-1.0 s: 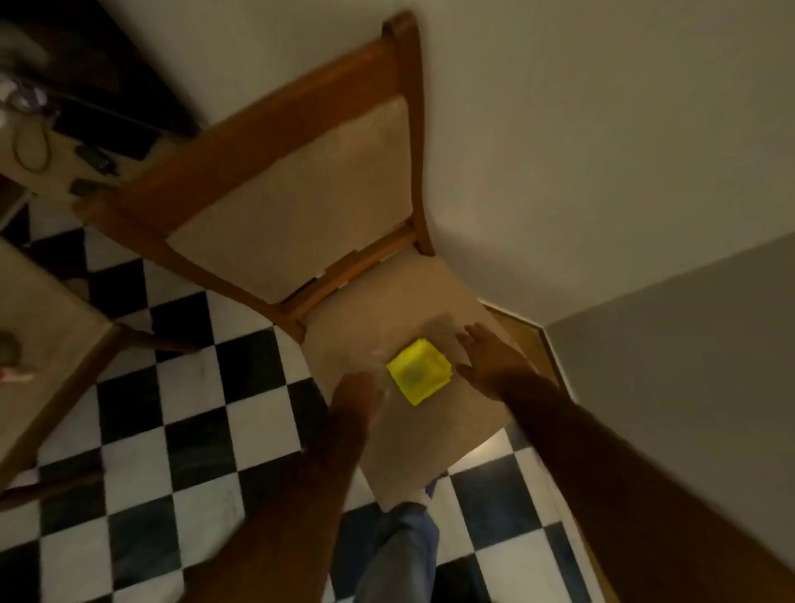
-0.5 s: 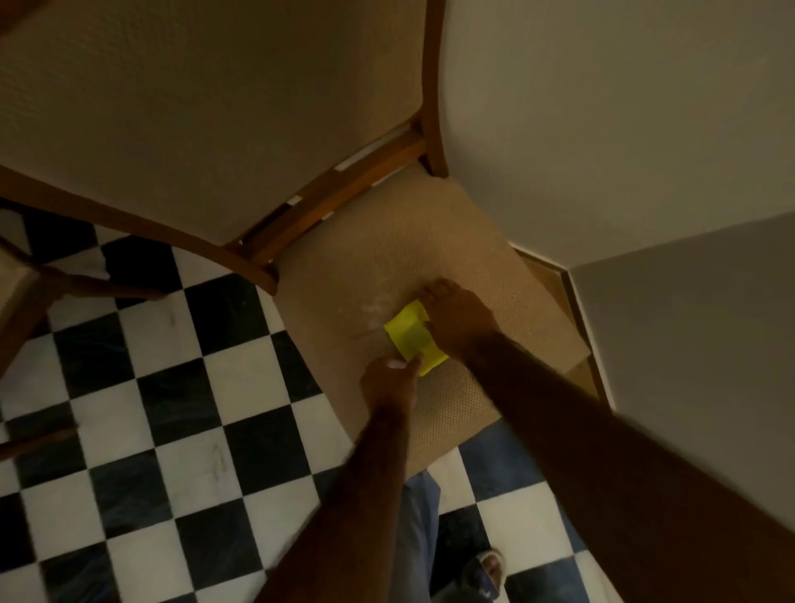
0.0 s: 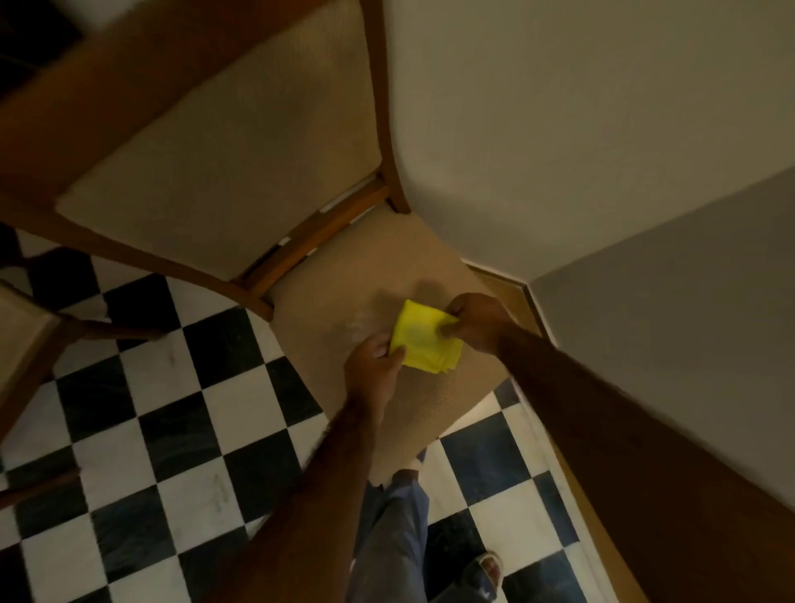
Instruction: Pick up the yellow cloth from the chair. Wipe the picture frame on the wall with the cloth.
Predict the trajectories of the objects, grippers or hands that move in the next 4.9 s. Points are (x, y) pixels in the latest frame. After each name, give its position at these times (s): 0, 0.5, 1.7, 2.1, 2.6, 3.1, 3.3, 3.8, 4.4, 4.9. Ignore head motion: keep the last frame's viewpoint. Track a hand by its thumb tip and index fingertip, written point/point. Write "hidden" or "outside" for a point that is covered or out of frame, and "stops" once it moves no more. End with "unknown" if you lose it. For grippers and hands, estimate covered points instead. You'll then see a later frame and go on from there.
folded yellow cloth: (426, 337) (622, 358) hidden hidden hidden hidden hidden hidden hidden hidden
left hand: (405, 350)/(399, 345) (558, 355)/(553, 335) unknown
right hand: (442, 334)/(446, 319) (675, 365)/(672, 348) unknown

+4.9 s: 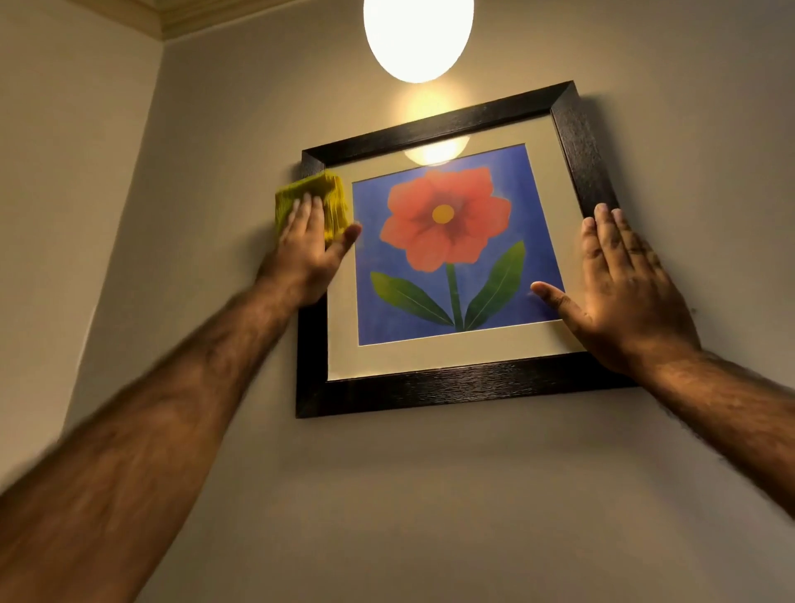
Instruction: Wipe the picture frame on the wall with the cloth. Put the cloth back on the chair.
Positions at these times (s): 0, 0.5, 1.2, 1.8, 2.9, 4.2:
folded yellow cloth: (312, 206) (311, 286) (312, 317) (307, 318) outside hidden
left hand: (353, 222)/(311, 198) (356, 320)/(313, 275) (302, 299)/(282, 263) (292, 300)/(272, 294) outside unknown
right hand: (541, 285)/(598, 219) (541, 286)/(599, 220) (541, 285)/(599, 221) (531, 293)/(583, 221) outside unknown

